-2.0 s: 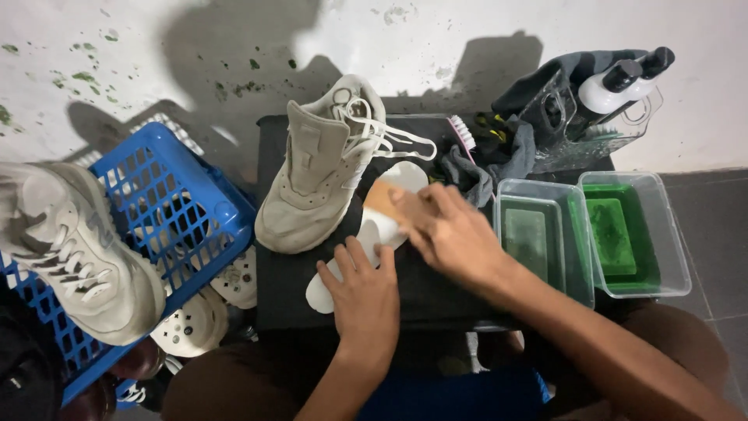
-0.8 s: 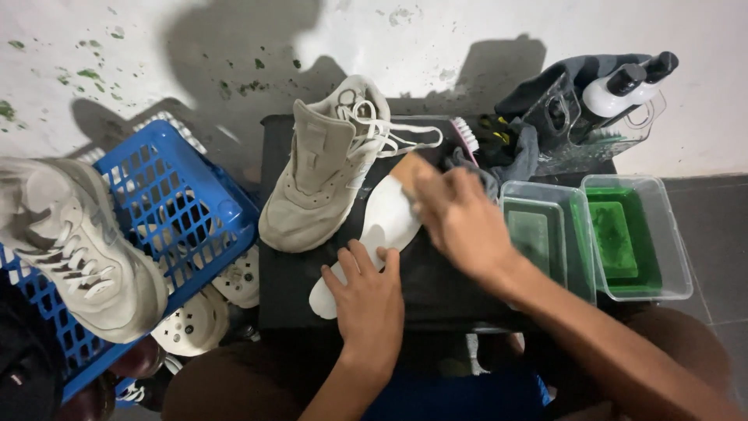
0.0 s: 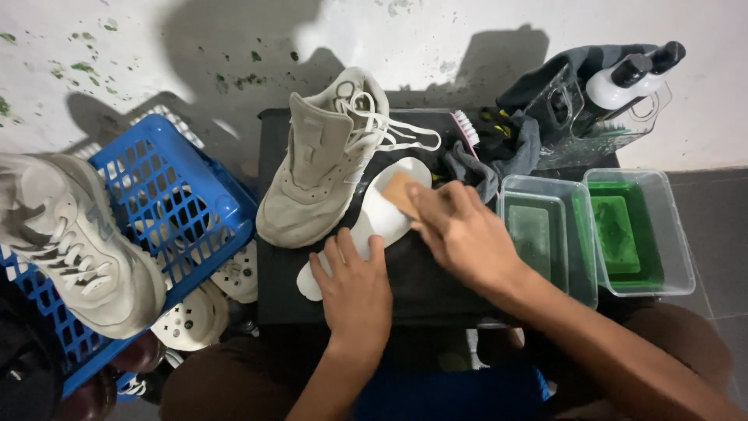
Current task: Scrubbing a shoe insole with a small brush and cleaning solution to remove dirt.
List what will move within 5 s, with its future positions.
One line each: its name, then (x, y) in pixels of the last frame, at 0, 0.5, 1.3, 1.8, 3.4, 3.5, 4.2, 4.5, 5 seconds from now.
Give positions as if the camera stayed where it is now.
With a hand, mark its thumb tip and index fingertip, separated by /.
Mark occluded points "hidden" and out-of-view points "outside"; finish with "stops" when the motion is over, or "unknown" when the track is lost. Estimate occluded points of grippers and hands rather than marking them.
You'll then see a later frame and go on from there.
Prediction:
wooden scrub brush: (408, 198) (405, 227) (407, 240) (420, 216) (407, 240) (407, 241) (403, 249) (412, 233) (424, 207)
left hand: (366, 265)/(372, 250) (375, 273)/(374, 245) (379, 282)/(373, 237) (377, 284)/(370, 241) (368, 274)/(366, 249) (370, 275)/(367, 249) (371, 255)/(369, 254) (367, 256)/(365, 256) (364, 256)/(364, 257)
right hand: (414, 225)/(410, 184) (410, 257)/(404, 214) (408, 277)/(415, 236) (417, 248)/(426, 213) (406, 268)/(416, 235) (405, 273)/(413, 237) (406, 273)/(417, 250) (410, 269)/(425, 242) (422, 243)/(434, 224)

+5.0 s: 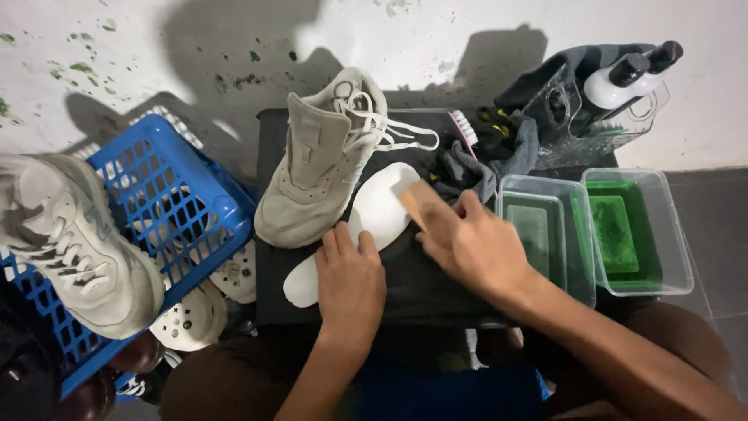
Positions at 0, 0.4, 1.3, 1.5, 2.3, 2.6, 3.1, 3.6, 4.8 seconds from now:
wooden scrub brush: (423, 207) (424, 209) (423, 203) (404, 230) (410, 198) (413, 191) (390, 211) (408, 185) (391, 194)
right hand: (421, 243)/(433, 224) (411, 254)/(426, 228) (418, 239)/(432, 219) (410, 253)/(419, 229) (407, 240)/(413, 211) (406, 229)/(417, 209) (400, 237)/(416, 226) (408, 222)/(418, 214) (401, 218)/(410, 208)

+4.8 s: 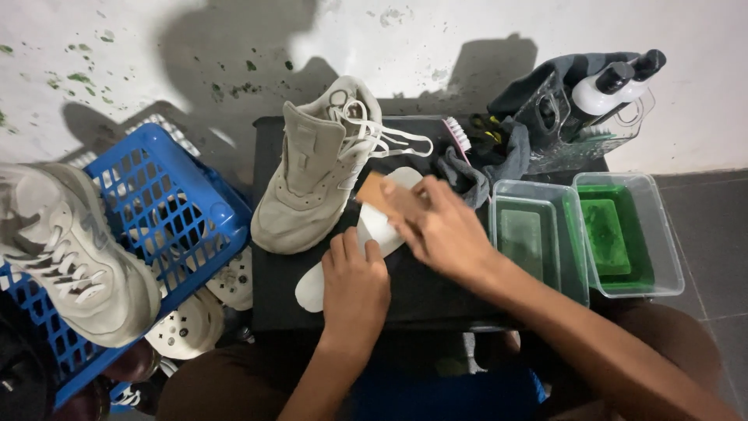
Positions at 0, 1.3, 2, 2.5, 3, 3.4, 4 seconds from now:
wooden scrub brush: (388, 199) (389, 215) (401, 189) (408, 186) (396, 191) (399, 186) (410, 180)
right hand: (398, 222)/(407, 212) (393, 233)/(403, 216) (411, 208)/(413, 180) (401, 221)/(403, 186) (398, 214)/(399, 179) (395, 225)/(397, 194) (408, 204)/(410, 173)

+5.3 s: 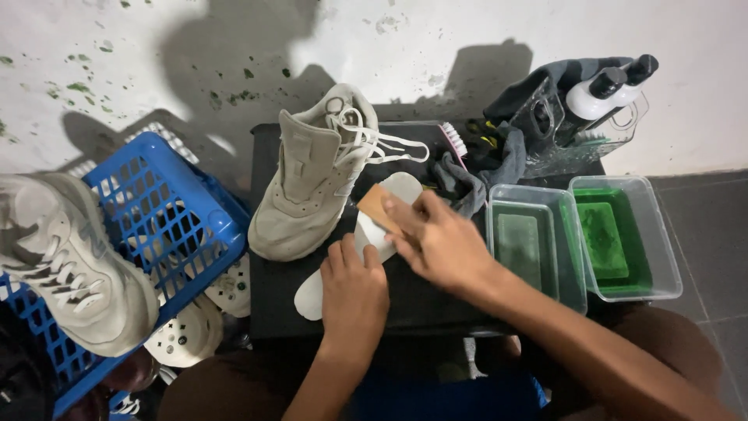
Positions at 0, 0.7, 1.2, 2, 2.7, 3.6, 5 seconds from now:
wooden scrub brush: (388, 212) (395, 200) (389, 202) (386, 207) (391, 197) (390, 202) (391, 194)
right hand: (396, 227)/(392, 187) (401, 218)/(403, 189) (386, 242)/(387, 203) (389, 232)/(394, 203) (389, 231)/(392, 194) (393, 228)/(391, 191) (391, 231)/(386, 195)

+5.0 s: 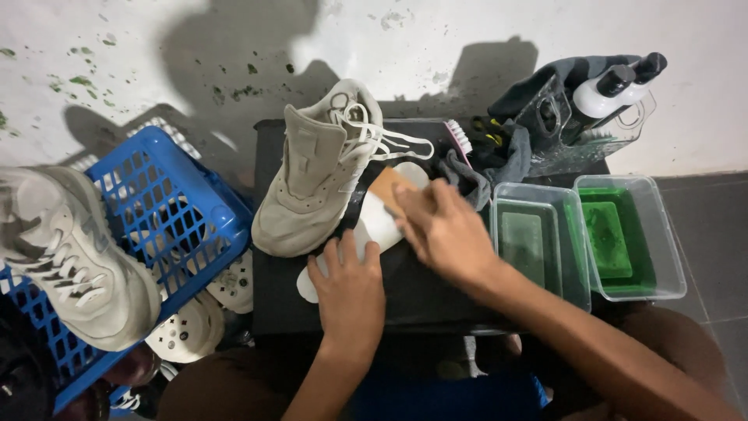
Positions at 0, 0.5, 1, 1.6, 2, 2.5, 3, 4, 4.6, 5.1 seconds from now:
wooden scrub brush: (396, 194) (391, 191) (386, 216) (395, 202) (387, 220) (402, 197) (394, 205) (399, 193) stops
right hand: (396, 232)/(391, 195) (399, 213)/(405, 188) (388, 245)/(392, 213) (394, 241)/(390, 202) (394, 236)/(395, 205) (396, 237)/(400, 208) (401, 223)/(407, 199) (406, 212)/(413, 187) (399, 212)/(402, 183) (394, 236)/(390, 189)

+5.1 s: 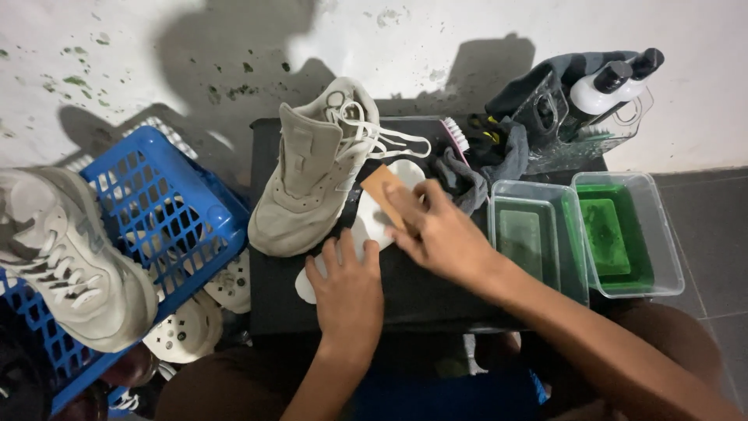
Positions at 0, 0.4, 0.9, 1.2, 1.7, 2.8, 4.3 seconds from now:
wooden scrub brush: (390, 196) (384, 200) (385, 199) (382, 201) (376, 211) (396, 179) (388, 194)
right hand: (390, 235)/(384, 187) (396, 225)/(399, 208) (390, 242)/(398, 213) (390, 244)/(401, 217) (392, 233)/(412, 215) (400, 213)/(397, 181) (389, 232)/(405, 212)

